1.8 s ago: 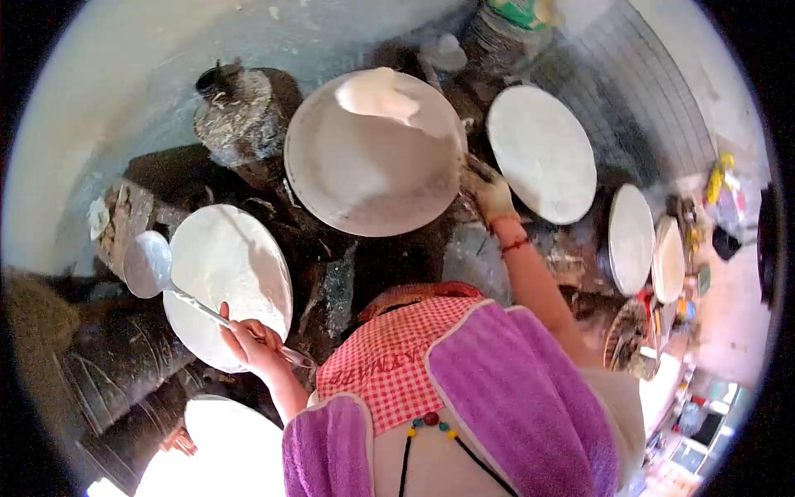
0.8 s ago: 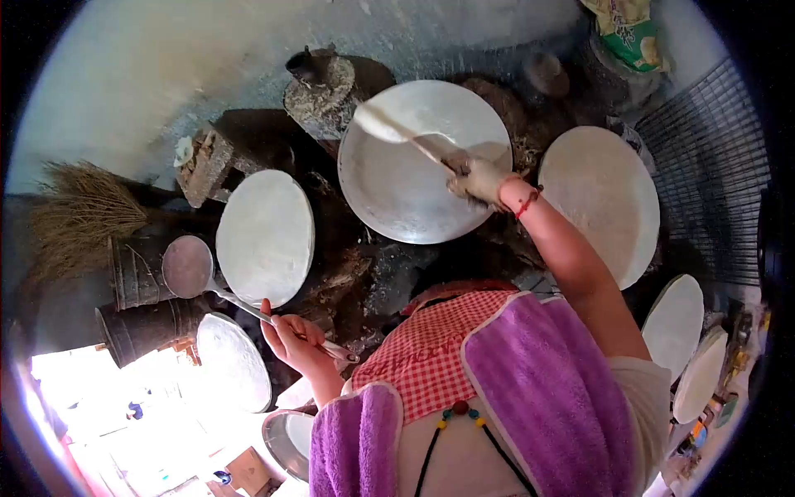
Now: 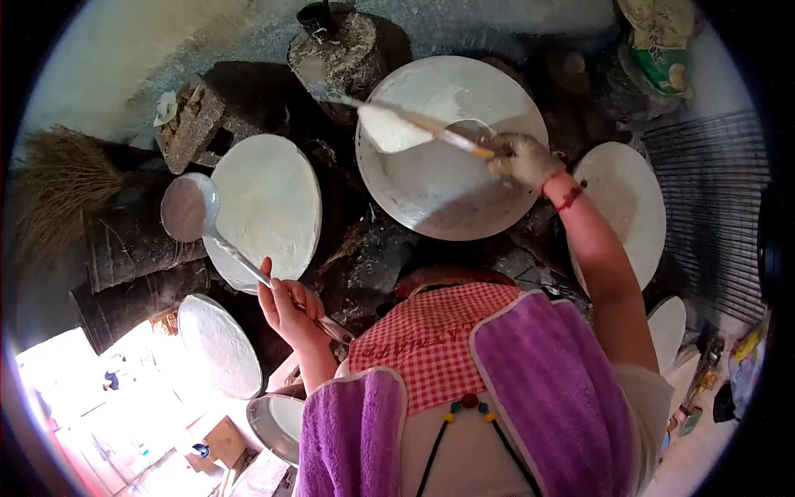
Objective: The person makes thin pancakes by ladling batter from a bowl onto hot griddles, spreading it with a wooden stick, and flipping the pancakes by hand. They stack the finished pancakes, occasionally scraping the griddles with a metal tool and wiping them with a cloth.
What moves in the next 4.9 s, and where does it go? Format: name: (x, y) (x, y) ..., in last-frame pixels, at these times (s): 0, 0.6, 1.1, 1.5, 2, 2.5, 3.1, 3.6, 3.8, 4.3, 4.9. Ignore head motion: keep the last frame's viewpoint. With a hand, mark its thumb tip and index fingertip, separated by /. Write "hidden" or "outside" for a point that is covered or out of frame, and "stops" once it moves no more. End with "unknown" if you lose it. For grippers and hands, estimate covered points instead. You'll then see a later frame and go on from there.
metal ladle: (293, 243) (327, 198) (410, 266) (321, 267) (250, 328) (260, 344) (276, 333) (250, 328) (295, 309) (424, 287) (383, 310)
flat wooden spreading stick: (425, 125) (488, 130) (490, 238) (435, 220) (467, 215) (502, 217) (518, 186) (469, 176) (517, 154) (526, 241) (477, 206)
right hand: (492, 168)/(482, 147) (533, 196)/(533, 183) (526, 288)/(525, 268) (433, 285)/(433, 279) (482, 281)/(476, 287) (516, 285)/(519, 277) (498, 253)/(508, 233) (476, 225)/(482, 209) (522, 207)/(518, 195) (519, 279)/(517, 267) (495, 253)/(493, 236)

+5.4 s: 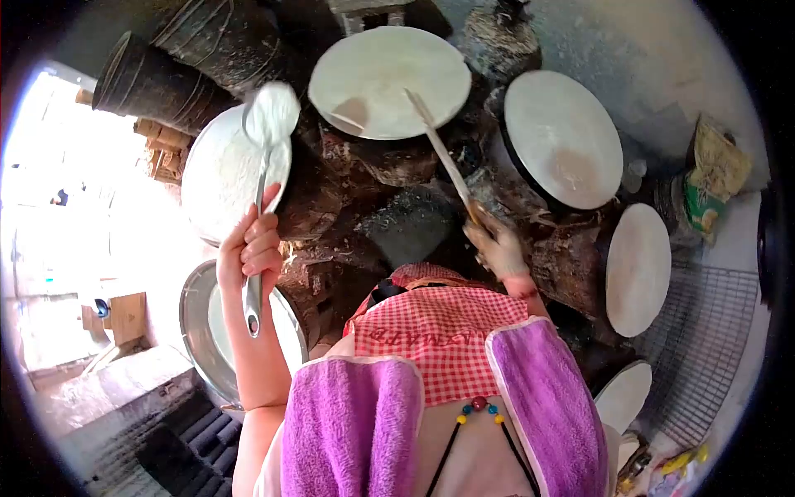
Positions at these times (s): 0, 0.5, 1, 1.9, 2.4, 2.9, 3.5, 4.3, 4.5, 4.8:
metal ladle: (261, 186) (211, 257) (359, 92) (312, 97) (258, 220) (220, 283) (206, 336) (198, 327) (189, 343) (179, 355)
flat wooden spreading stick: (442, 153) (384, 80) (449, 104) (416, 14) (386, 65) (377, 81) (408, 84) (416, 75) (366, 94) (284, 70)
left hand: (247, 209)/(274, 186) (208, 291)/(222, 268) (349, 96)/(375, 89) (299, 101)/(322, 94) (248, 254)/(270, 230) (215, 316)/(232, 291) (204, 363)/(214, 339) (190, 346)/(202, 320) (185, 361)/(195, 336) (180, 377)/(185, 353)
right hand: (470, 229)/(470, 218) (405, 142)/(410, 137) (470, 172)/(469, 162) (455, 91)/(448, 70) (431, 107)/(427, 91) (410, 131)/(407, 111) (418, 141)/(423, 128) (431, 148)/(435, 147) (390, 168)/(392, 162) (296, 117)/(299, 112)

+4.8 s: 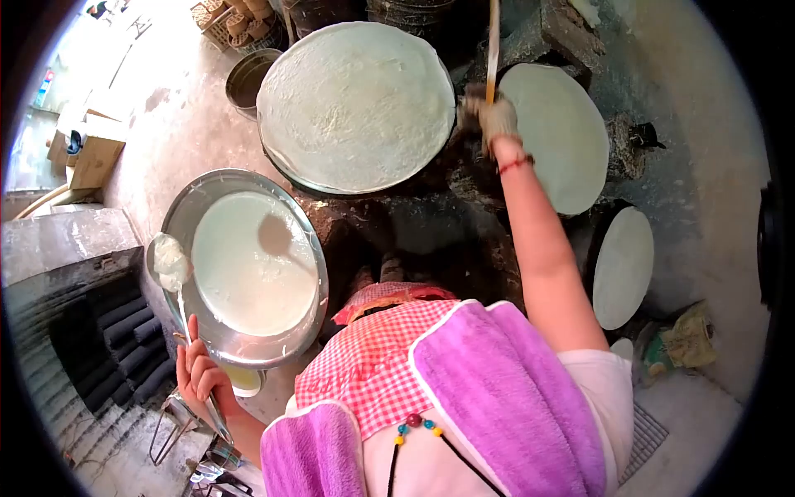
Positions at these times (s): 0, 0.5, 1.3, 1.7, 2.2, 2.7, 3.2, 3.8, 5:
metal ladle: (184, 317) (155, 355) (200, 300) (415, 346) (525, 468) (530, 493) (529, 491) (534, 484) (228, 331)
flat wooden spreading stick: (493, 47) (429, 12) (612, 52) (626, 436) (556, 478) (517, 494) outside (503, 493) (262, 296)
thin round pancake: (356, 107) (353, 107) (405, 127) (557, 374) outside outside outside outside hidden
left hand: (179, 350)/(194, 316) (172, 404)/(174, 370) (196, 324)/(207, 302) (385, 368)/(409, 355) (519, 471)/(519, 472) outside/(523, 495) (529, 496)/(524, 493) (533, 488)/(530, 484) (238, 355)/(238, 342)
right hand: (468, 100)/(470, 96) (420, 51)/(424, 31) (553, 113)/(541, 110) (581, 431)/(585, 426) outside outside outside (477, 488)/(472, 485) (303, 342)/(304, 320)

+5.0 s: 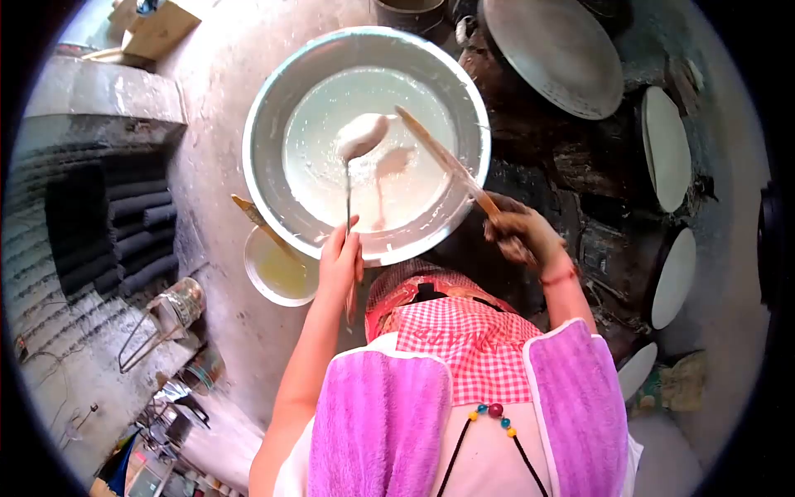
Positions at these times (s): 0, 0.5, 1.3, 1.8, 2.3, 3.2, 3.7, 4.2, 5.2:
metal ladle: (348, 199) (364, 181) (144, 153) (545, 95) (633, 72) (401, 87) (348, 171) (402, 170) (398, 220)
flat wooden spreading stick: (447, 159) (424, 169) (622, 8) (565, 157) (651, 101) (603, 46) (615, 67) (610, 41) (577, 33)
left hand: (352, 233)/(353, 218) (372, 192)/(377, 202) (355, 315)/(457, 109) (508, 116)/(570, 115) (635, 66)/(640, 79) (406, 106)/(413, 104) (363, 166)/(365, 156) (419, 175)/(418, 162) (411, 212)/(406, 195)
right hand: (492, 222)/(482, 203) (466, 217)/(463, 196) (673, 186)/(625, 128) (619, 234)/(600, 217) (652, 171)/(647, 155) (604, 95)/(599, 85) (621, 107)/(616, 97) (626, 96)/(614, 85) (618, 87)/(601, 69)

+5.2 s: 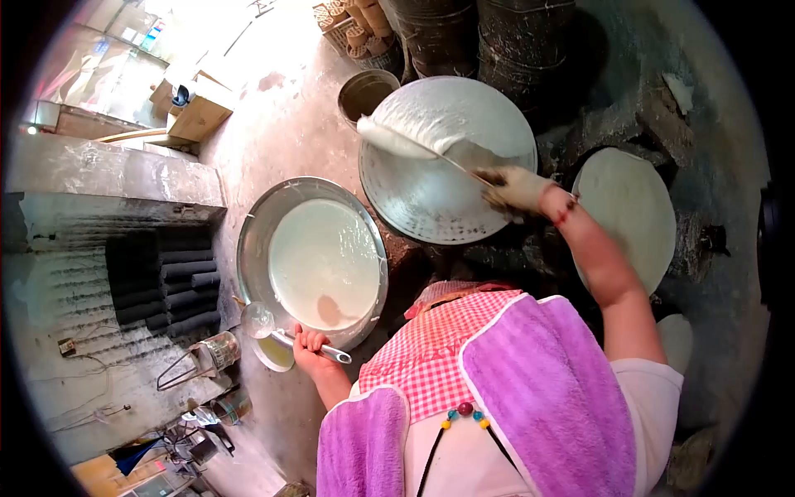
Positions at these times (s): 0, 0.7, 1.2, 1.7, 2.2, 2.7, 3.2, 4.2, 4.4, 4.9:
metal ladle: (286, 338) (288, 279) (353, 229) (433, 246) (267, 314) (265, 318) (296, 319) (400, 252) (425, 279) (355, 256)
flat wooden spreading stick: (429, 152) (439, 139) (427, 177) (538, 225) (390, 215) (495, 200) (522, 182) (471, 203) (511, 237) (509, 241)
left hand: (296, 333)/(295, 322) (297, 288)/(299, 275) (362, 276)/(350, 250) (411, 288)/(415, 261) (279, 332)/(284, 320) (276, 325)/(280, 313) (301, 324)/(307, 311) (400, 272)/(415, 259) (435, 285)/(442, 282) (345, 284)/(370, 267)
right hand: (488, 197)/(476, 177) (496, 154)/(490, 141) (496, 209)/(486, 196) (501, 302)/(511, 292) (397, 274)/(399, 274) (504, 257)/(501, 262) (531, 234)/(524, 240) (500, 276)/(496, 257) (507, 272)/(510, 255) (498, 266)/(506, 251)

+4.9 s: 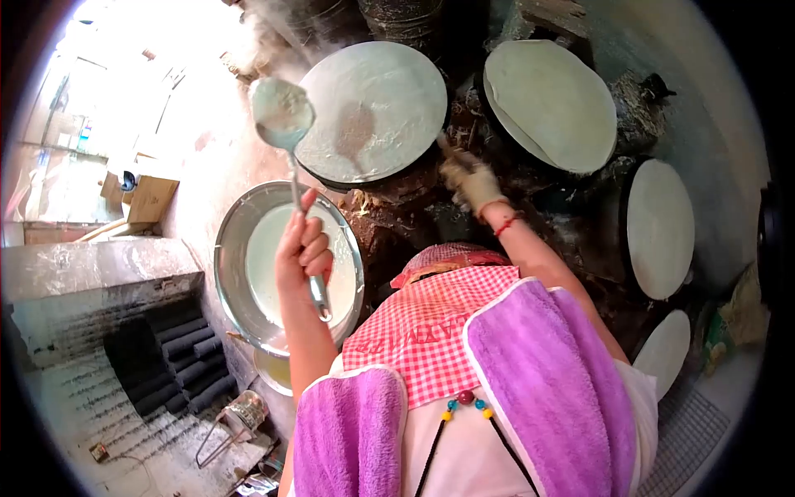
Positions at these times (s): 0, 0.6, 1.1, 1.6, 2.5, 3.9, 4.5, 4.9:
metal ladle: (296, 186) (296, 92) (416, 122) (392, 144) (558, 421) (633, 459) (608, 450) outside
flat wooden spreading stick: (445, 145) (654, 145) (634, 91) (691, 107) outside outside stops
thin round pancake: (550, 106) (550, 106) (553, 103) (603, 98) outside (574, 467) outside outside
thin round pancake: hidden (590, 472) (590, 472) (590, 472) (590, 472) (577, 482) hidden hidden
left hand: (295, 217)/(313, 194) (249, 143)/(293, 120) (382, 147)/(421, 140) (364, 172)/(399, 163) (553, 416)/(554, 425) (622, 472)/(621, 461) (608, 451)/(600, 452) outside/(595, 494)
right hand: (444, 171)/(448, 159) (616, 178)/(608, 175) (611, 111)/(616, 122) (657, 120)/(655, 126) outside outside outside outside

